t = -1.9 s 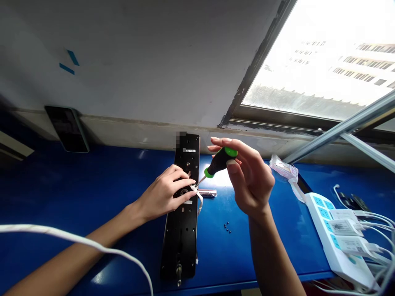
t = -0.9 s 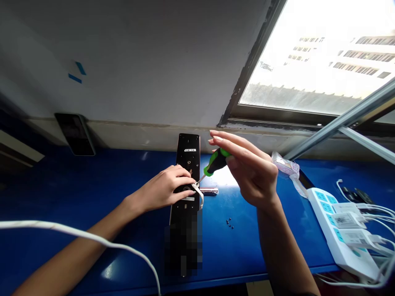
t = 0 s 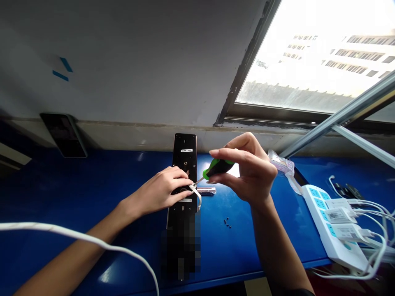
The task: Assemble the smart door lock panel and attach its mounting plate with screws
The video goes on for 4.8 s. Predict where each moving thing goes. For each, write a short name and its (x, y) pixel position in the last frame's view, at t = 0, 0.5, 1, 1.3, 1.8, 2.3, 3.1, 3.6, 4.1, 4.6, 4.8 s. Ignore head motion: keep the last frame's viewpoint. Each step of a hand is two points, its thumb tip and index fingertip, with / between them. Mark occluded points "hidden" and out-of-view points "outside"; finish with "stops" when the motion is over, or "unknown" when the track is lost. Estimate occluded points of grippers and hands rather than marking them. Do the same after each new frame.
green and black screwdriver: (215, 169) (209, 162) (220, 171) (260, 194) (267, 209) (311, 285) (265, 284) (241, 259) (249, 244) outside outside
black smart lock panel: (183, 205) (184, 204) (183, 206) (183, 192) (183, 192) (183, 192) (185, 202) (186, 196) (189, 185) stops
small black screw: hidden hidden hidden hidden hidden (207, 234) (189, 251) (196, 235) (203, 217) outside outside
left hand: (190, 192)/(196, 186) (190, 193)/(196, 186) (195, 194)/(200, 189) (224, 221)/(224, 216) (224, 224)/(225, 218) (210, 240)/(209, 236) (196, 257)/(193, 256) (199, 239)/(197, 237) (206, 223)/(204, 214) (195, 233)/(188, 197) (196, 234)/(188, 195)
right hand: (212, 172)/(214, 147) (212, 170)/(207, 142) (214, 178)/(221, 150) (249, 198)/(264, 176) (254, 210)/(271, 192) (266, 261)/(372, 289) (228, 272)/(296, 264) (220, 263)/(259, 236) (229, 245)/(271, 231) (236, 285)/outside (230, 286)/outside

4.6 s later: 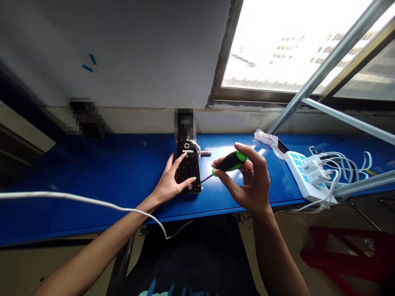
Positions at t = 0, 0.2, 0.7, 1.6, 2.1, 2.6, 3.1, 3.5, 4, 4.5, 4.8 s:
green and black screwdriver: (228, 163) (223, 167) (217, 170) (213, 172) (214, 171) (214, 167) (214, 170) (215, 171) (212, 168) stops
left hand: (194, 178)/(187, 154) (195, 178)/(187, 153) (194, 178)/(188, 155) (194, 179)/(188, 155) (194, 179)/(194, 171) stops
right hand: (218, 174)/(235, 146) (214, 177)/(229, 152) (210, 180)/(220, 155) (220, 173)/(217, 159) (221, 169)/(216, 155) (223, 168)/(215, 151) (215, 170)/(216, 154) (215, 171)/(215, 154) (220, 168)/(211, 150) (216, 171)/(212, 154) (217, 171)/(210, 152)

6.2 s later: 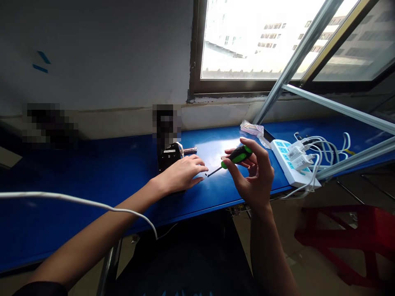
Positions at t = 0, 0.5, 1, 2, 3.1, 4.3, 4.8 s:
green and black screwdriver: (235, 157) (211, 154) (156, 172) (137, 180) (139, 181) (135, 180) (137, 183)
small black screw: hidden (182, 179) (128, 199) (120, 202) hidden hidden hidden
left hand: (203, 179)/(207, 174) (185, 182)/(185, 182) (169, 199)/(168, 189) (163, 194)/(161, 176) stops
right hand: (226, 164)/(240, 140) (198, 166)/(219, 133) (157, 181)/(148, 151) (152, 177)/(125, 162) (153, 178)/(129, 163) (153, 175)/(124, 161) (146, 183)/(124, 168)

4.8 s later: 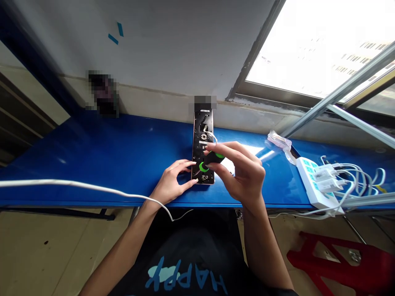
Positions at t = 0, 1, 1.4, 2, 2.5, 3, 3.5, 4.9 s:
green and black screwdriver: (210, 160) (211, 166) (271, 149) (270, 160) (289, 147) (254, 139) (245, 132) (212, 123)
small black screw: hidden hidden hidden hidden (221, 162) (205, 163) (202, 159) (198, 141)
left hand: (197, 180)/(196, 163) (199, 181)/(197, 163) (207, 157)/(207, 152) (229, 172)/(234, 173) (224, 167)/(223, 166) (206, 166)/(205, 167) (204, 163)/(202, 163) (196, 161)/(198, 150)
right hand: (210, 163)/(210, 144) (206, 173)/(205, 156) (250, 156)/(283, 132) (262, 164)/(278, 146) (264, 153)/(310, 127) (236, 149)/(268, 120) (229, 143)/(257, 113) (219, 124)/(214, 103)

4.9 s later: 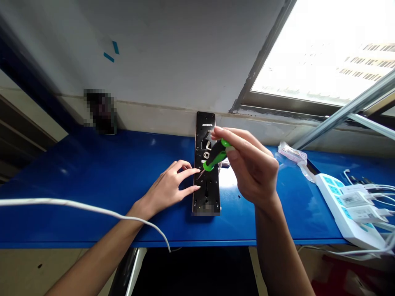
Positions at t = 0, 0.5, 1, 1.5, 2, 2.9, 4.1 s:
green and black screwdriver: (215, 155) (216, 157) (219, 156) (215, 159) (215, 163) (212, 155) (288, 181)
black smart lock panel: (206, 169) (206, 164) (206, 162) (205, 163) (206, 162) (205, 162) (200, 156)
left hand: (198, 186)/(200, 172) (199, 187)/(200, 170) (199, 187)/(201, 170) (198, 187)/(201, 171) (198, 187)/(201, 170) (199, 187)/(201, 171) (238, 196)/(237, 197)
right hand: (225, 154)/(218, 131) (219, 156)/(218, 136) (223, 156)/(221, 134) (224, 158)/(216, 136) (211, 164)/(212, 142) (215, 162)/(213, 132) (277, 185)/(298, 163)

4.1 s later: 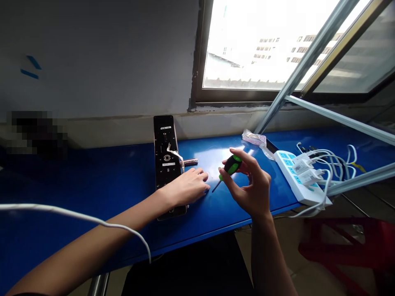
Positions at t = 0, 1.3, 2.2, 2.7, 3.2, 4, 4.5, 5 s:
green and black screwdriver: (229, 168) (184, 107) (146, 121) (146, 113) (140, 117) stops
black smart lock panel: (168, 164) (168, 164) (176, 175) stops
small black screw: hidden (179, 160) (149, 149) (133, 130) hidden hidden hidden hidden
left hand: (205, 191)/(205, 192) (180, 163)/(179, 164) (159, 164)/(162, 156) (159, 164)/(158, 153) stops
right hand: (225, 173)/(231, 150) (179, 126)/(174, 80) (149, 136)/(132, 101) (158, 117)/(139, 95) (153, 124)/(131, 97) (148, 131)/(131, 105) (152, 125)/(130, 101) (152, 127)/(127, 101)

